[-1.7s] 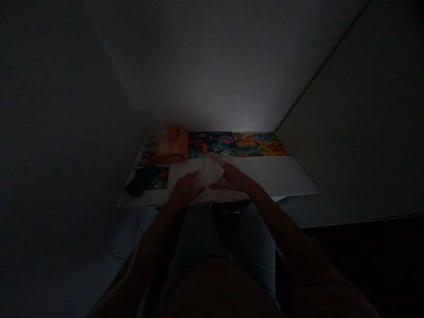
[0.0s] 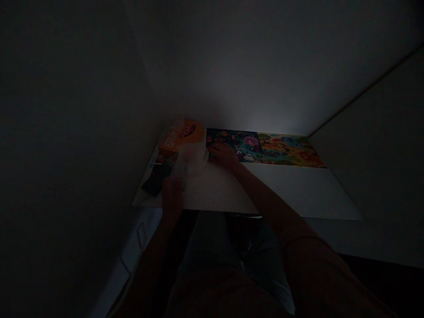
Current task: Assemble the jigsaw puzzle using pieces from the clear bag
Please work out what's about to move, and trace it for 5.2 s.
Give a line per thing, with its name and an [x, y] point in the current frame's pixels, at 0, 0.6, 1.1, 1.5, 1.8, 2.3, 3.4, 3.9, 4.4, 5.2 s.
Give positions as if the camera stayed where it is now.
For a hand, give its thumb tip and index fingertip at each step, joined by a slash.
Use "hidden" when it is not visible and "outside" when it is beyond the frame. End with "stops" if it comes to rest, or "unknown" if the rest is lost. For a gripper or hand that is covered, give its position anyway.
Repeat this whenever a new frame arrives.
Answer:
dark blue jigsaw puzzle: [235, 145] [235, 145] [235, 145] [235, 145] [235, 145] [235, 145] [235, 145] [235, 145] [235, 145] [231, 159]
small jigsaw piece: hidden hidden hidden hidden hidden [223, 149] [205, 146] hidden hidden hidden
left hand: [178, 179]/[178, 179] [175, 180]/[165, 170] [176, 180]/[170, 168] stops
right hand: [209, 156]/[205, 152] [218, 148]/[212, 144] [212, 143]/[205, 136] [225, 158]/[220, 153] [227, 156]/[218, 155] [231, 156]/[223, 152] [211, 147]/[206, 145] [218, 159]/[214, 151] [217, 156]/[214, 148] [217, 183]/[212, 172]

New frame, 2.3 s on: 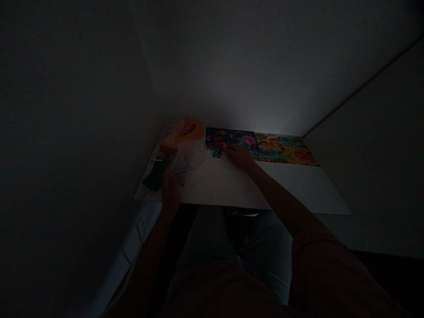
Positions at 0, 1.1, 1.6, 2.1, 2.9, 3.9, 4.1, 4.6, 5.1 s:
dark blue jigsaw puzzle: [233, 141] [233, 141] [233, 141] [233, 144] [230, 158] [233, 166] stops
small jigsaw piece: [222, 148] [205, 143] hidden hidden hidden hidden hidden hidden hidden
right hand: [229, 154]/[222, 150] [211, 144]/[205, 143] [217, 157]/[213, 149] [216, 154]/[213, 146] [216, 180]/[211, 169] [222, 180]/[213, 172] [224, 183]/[211, 177] [229, 175]/[221, 170] [234, 174]/[230, 172]

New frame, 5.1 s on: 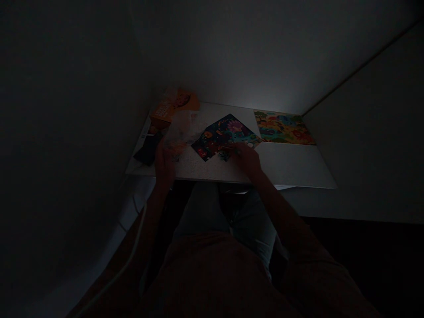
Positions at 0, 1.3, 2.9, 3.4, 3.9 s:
clear plastic bag: [180, 132] [180, 133] [183, 134] [177, 129] [172, 125]
right hand: [229, 151]/[225, 149] [220, 165]/[221, 155] unknown

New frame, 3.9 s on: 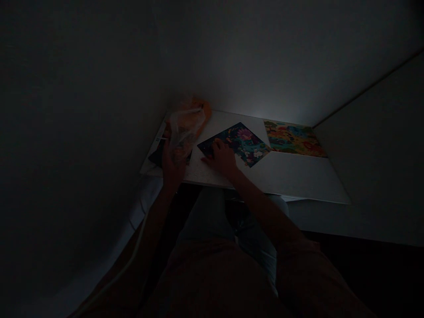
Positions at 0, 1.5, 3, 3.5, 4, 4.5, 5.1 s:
red and navy jigsaw piece cluster: [209, 155] [209, 140] hidden hidden hidden hidden hidden
orange-backed jigsaw piece: hidden hidden [230, 151] [214, 119] hidden hidden hidden
orange-backed jigsaw piece cluster: hidden hidden [206, 145] [206, 145] [207, 144] [211, 140] [225, 108]
left hand: [186, 155]/[169, 139] [187, 159]/[175, 141] [191, 161]/[179, 144] stops
right hand: [203, 158]/[209, 147] [226, 141]/[221, 143] [227, 156]/[228, 147] [210, 125]/[213, 112] [203, 148]/[208, 138] [209, 141]/[207, 139] [231, 108]/[232, 104]

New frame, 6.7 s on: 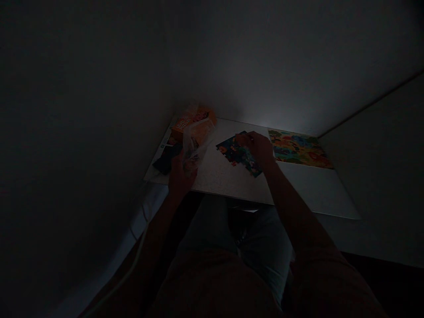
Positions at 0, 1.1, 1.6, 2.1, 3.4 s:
blue-green jigsaw corner section: hidden hidden [267, 156] [266, 151] [205, 122]

